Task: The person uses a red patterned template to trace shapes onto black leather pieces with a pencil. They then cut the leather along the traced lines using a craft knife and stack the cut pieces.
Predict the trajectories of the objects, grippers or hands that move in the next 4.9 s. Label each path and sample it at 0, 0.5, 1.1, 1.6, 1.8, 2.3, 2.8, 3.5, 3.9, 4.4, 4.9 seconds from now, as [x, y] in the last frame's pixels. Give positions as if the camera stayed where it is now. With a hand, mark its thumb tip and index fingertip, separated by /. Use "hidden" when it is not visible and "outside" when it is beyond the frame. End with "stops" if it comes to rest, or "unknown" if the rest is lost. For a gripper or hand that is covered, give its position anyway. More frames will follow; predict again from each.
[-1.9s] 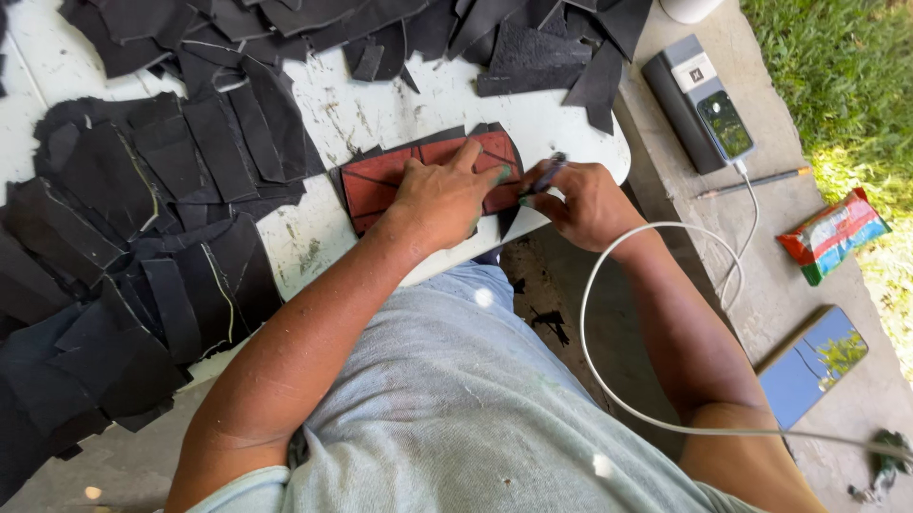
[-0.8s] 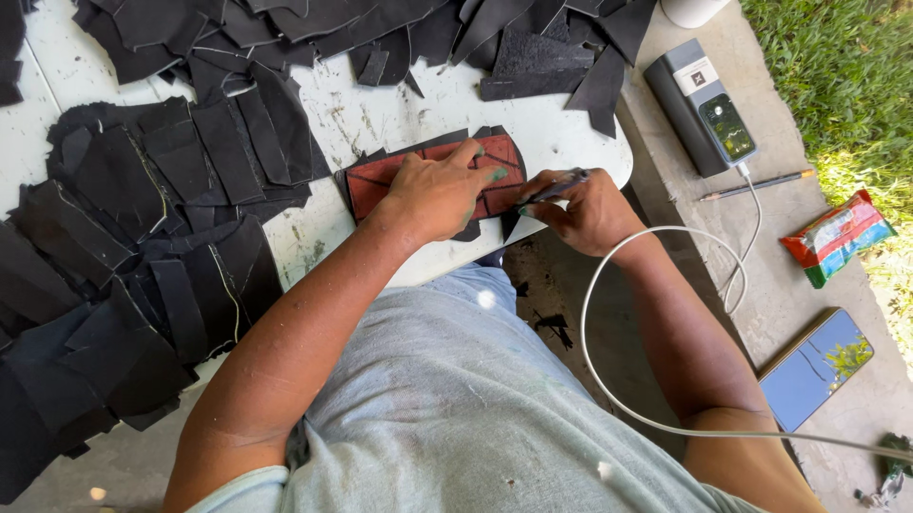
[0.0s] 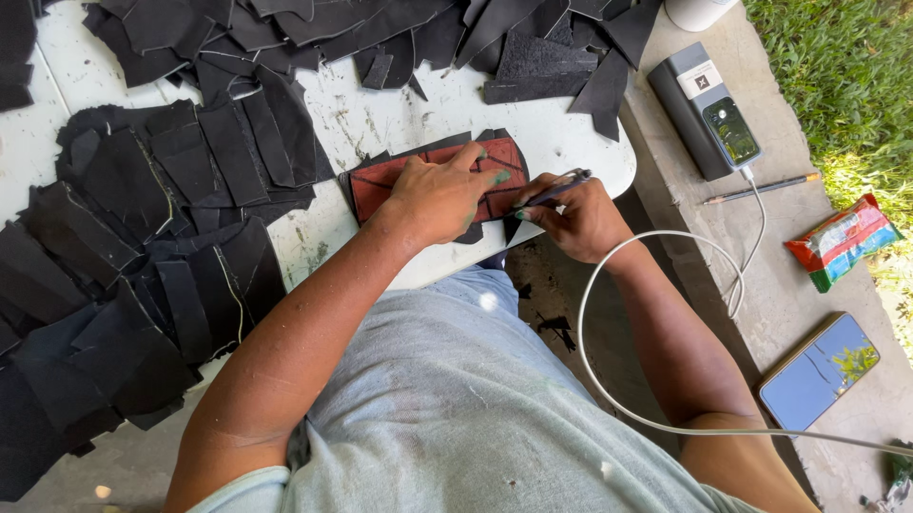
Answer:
dark blue pen: [551, 192] [546, 196] [501, 206] [500, 208] [506, 212] [535, 208] [456, 228] [430, 240] [431, 239] [453, 225] [473, 220]
left hand: [462, 205]/[495, 175] [464, 204]/[496, 174] [420, 213]/[488, 179] [427, 209]/[490, 177] [433, 208]/[486, 176] [403, 212]/[470, 189] [416, 209]/[474, 185] [410, 215]/[462, 194] [409, 209]/[463, 191] [405, 212]/[459, 190] [396, 213]/[459, 190]
right hand: [523, 213]/[520, 201] [510, 218]/[502, 205] [480, 228]/[469, 217] [481, 227]/[472, 216] [496, 234]/[483, 222] [512, 230]/[507, 215] [448, 241]/[444, 232] [414, 255]/[413, 245] [411, 254]/[405, 240] [440, 242]/[432, 231] [458, 237]/[456, 230]

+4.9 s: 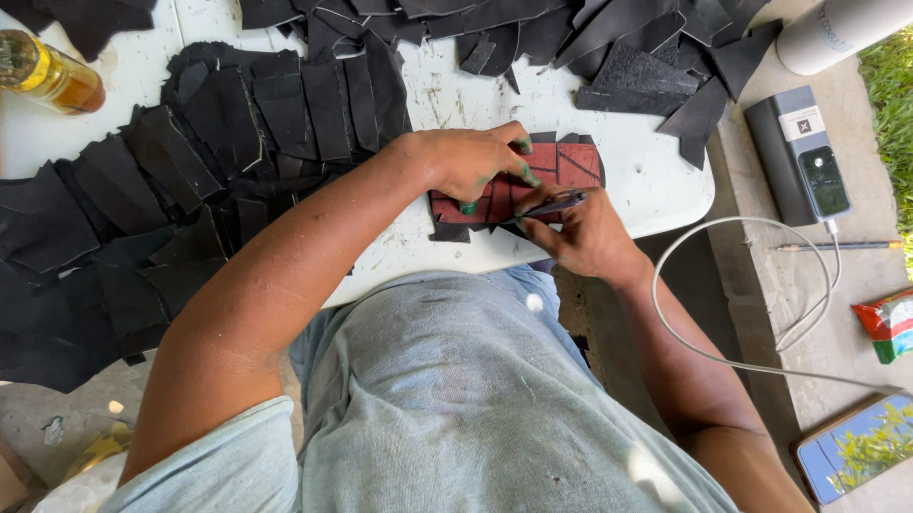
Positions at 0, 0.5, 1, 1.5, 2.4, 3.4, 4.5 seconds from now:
dark blue pen: [545, 208] [558, 203] [543, 207] [523, 211] [666, 147] [444, 168] [457, 180]
left hand: [464, 188]/[531, 177] [464, 187]/[531, 176] [469, 184]/[532, 178] [474, 186]/[530, 176] [487, 191]/[510, 183] [533, 253]/[536, 226] [528, 253]/[531, 234]
right hand: [526, 222]/[525, 215] [538, 221]/[535, 213] [522, 221]/[518, 209] [500, 224]/[495, 214] [597, 150]/[598, 143] [445, 203]/[443, 191] [452, 207]/[448, 199]

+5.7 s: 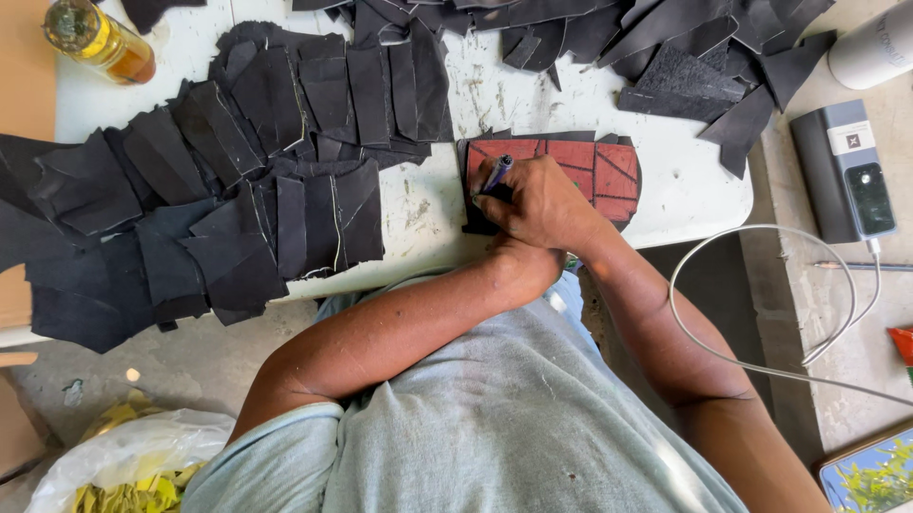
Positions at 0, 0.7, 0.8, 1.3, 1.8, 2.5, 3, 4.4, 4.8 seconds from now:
red patterned template: [553, 178] [556, 173] [557, 172] [549, 177] [551, 181] [551, 173] [536, 143] [534, 58] [534, 58]
dark blue pen: [492, 177] [475, 134] [473, 128] [485, 86] [635, 99] [688, 161] [655, 136] [848, 28] [787, 49]
black leather patchwork piece: [549, 185] [552, 180] [551, 180] [546, 184] [548, 188] [549, 180] [543, 203] [625, 100] [595, 75]
left hand: [543, 257]/[548, 241] [549, 242]/[554, 222] [546, 245]/[553, 223] [549, 229]/[557, 210] [562, 212]/[584, 179] [563, 210]/[591, 155] [534, 189]/[510, 106] [507, 59]/[525, 36] [488, 50]/[491, 15]
right hand: [485, 201]/[484, 191] [472, 165]/[477, 155] [472, 164]/[478, 152] [482, 124]/[474, 110] [610, 135]/[609, 122] [668, 181]/[665, 177] [626, 174]/[651, 125] [764, 98]/[777, 48] [786, 91]/[738, 52]

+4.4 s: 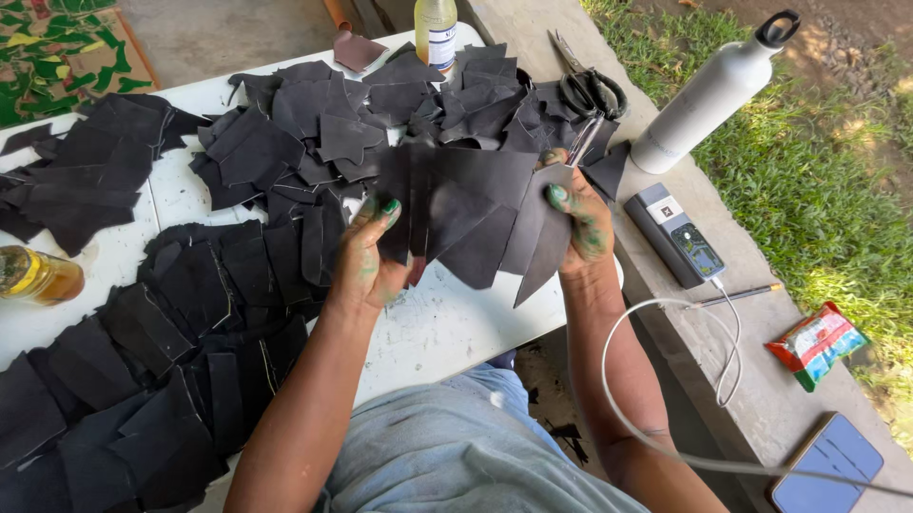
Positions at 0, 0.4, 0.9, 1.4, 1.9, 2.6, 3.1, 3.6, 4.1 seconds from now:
dark blue pen: [585, 143] [565, 158] [529, 181] [515, 180] [519, 185] [500, 200] [546, 215] [511, 214] [527, 234]
black leather patchwork piece: [471, 214] [446, 203] [422, 213] [405, 221] [412, 222] [413, 251] [308, 109] [101, 156] [101, 156]
left hand: [385, 205]/[394, 188] [368, 203]/[362, 182] [343, 215]/[337, 192] [265, 209]/[329, 193] [256, 223]/[334, 195] [302, 235]/[348, 232] [190, 161]/[169, 137] [258, 199]/[227, 170] [499, 267]/[512, 233]
right hand: [559, 191]/[555, 161] [577, 182]/[539, 165] [497, 222]/[493, 183] [486, 221]/[484, 189] [490, 222]/[487, 194] [499, 238]/[477, 208] [549, 218]/[520, 201] [534, 240]/[525, 210] [633, 236]/[623, 215]

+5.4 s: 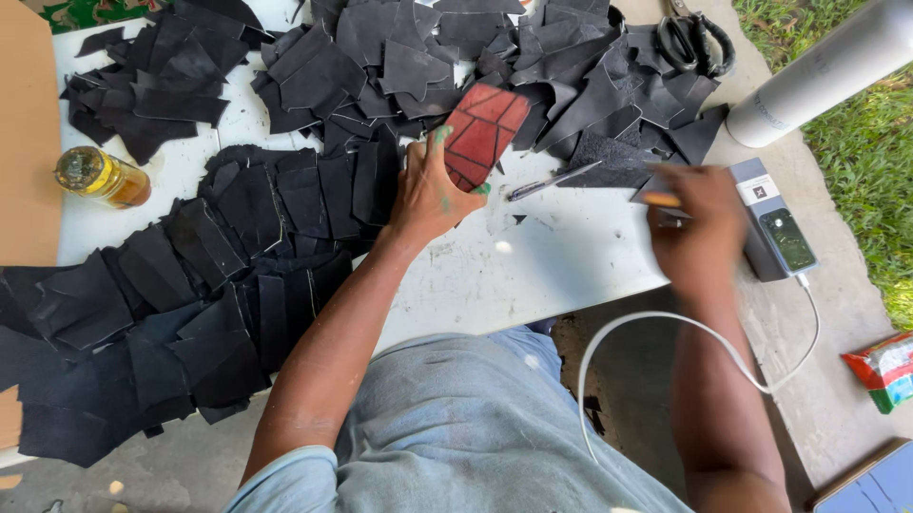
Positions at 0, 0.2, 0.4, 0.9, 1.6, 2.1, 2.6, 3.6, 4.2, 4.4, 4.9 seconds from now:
red patterned template: [472, 145] [475, 126] [467, 89] [475, 247] [500, 249] [562, 210] [573, 215] stops
dark blue pen: [553, 181] [534, 186] [516, 185] [557, 102] [566, 111] stops
pencil with orange end: [659, 200] [563, 188] [544, 183] [564, 71] [564, 162] stops
black leather patchwork piece: [217, 353] [217, 353] [217, 353] [217, 353] [217, 353] [217, 353] [217, 353] [217, 353] [216, 352] [211, 355] [191, 358]
left hand: [483, 194]/[445, 125] [477, 188]/[443, 114] [467, 170]/[435, 89] [452, 296]/[477, 230] [414, 177]/[364, 117] [360, 137]/[323, 106] [268, 182]/[263, 155] [170, 346]/[154, 338] [248, 328]/[210, 316] [244, 333]/[201, 313] [197, 340]/[177, 329]
right hand: [657, 206]/[658, 175] [568, 197]/[562, 168] [553, 181]/[548, 173] [569, 103]/[560, 61] [518, 286]/[508, 230] [546, 247]/[548, 194] [424, 193]/[419, 171] [316, 345]/[275, 325] [317, 352]/[269, 337] stops

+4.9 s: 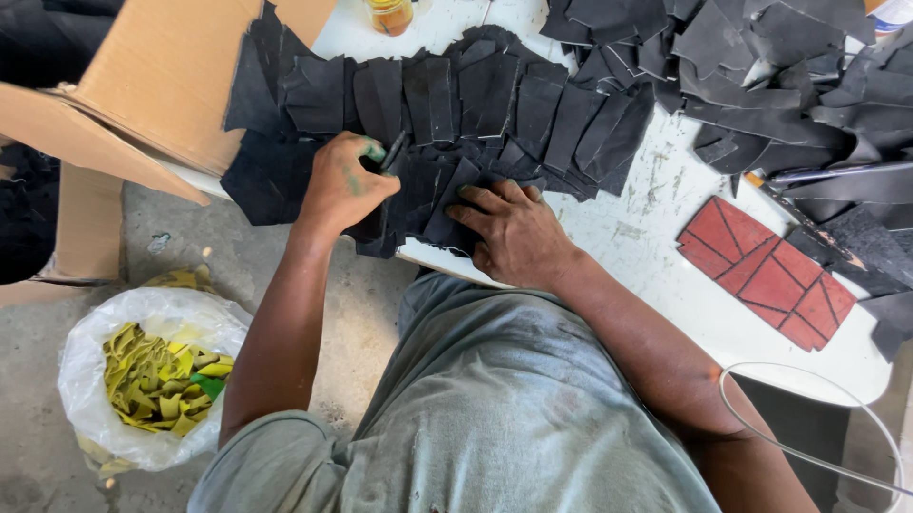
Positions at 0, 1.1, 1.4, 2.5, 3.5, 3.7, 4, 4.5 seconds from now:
red patterned template: [765, 274] [765, 274] [765, 274] [778, 269] [632, 239] [635, 239] [632, 237] [639, 230]
black leather patchwork piece: [377, 192] [646, 218] [664, 216] [624, 236] [629, 240] [631, 238] [631, 234] [637, 231]
left hand: [389, 180]/[378, 161] [628, 173]/[666, 194] [597, 196]/[605, 173] [570, 192]/[578, 188] [570, 178]/[587, 181] [577, 215]/[593, 188] [573, 211]/[590, 183] [574, 204]/[594, 177]
right hand: [483, 251]/[451, 210] [710, 243]/[688, 242] [741, 261]/[730, 258] [807, 290]/[844, 298] [693, 234]/[701, 221] [704, 245]/[726, 227] [725, 258]/[725, 235] [726, 249]/[736, 223]

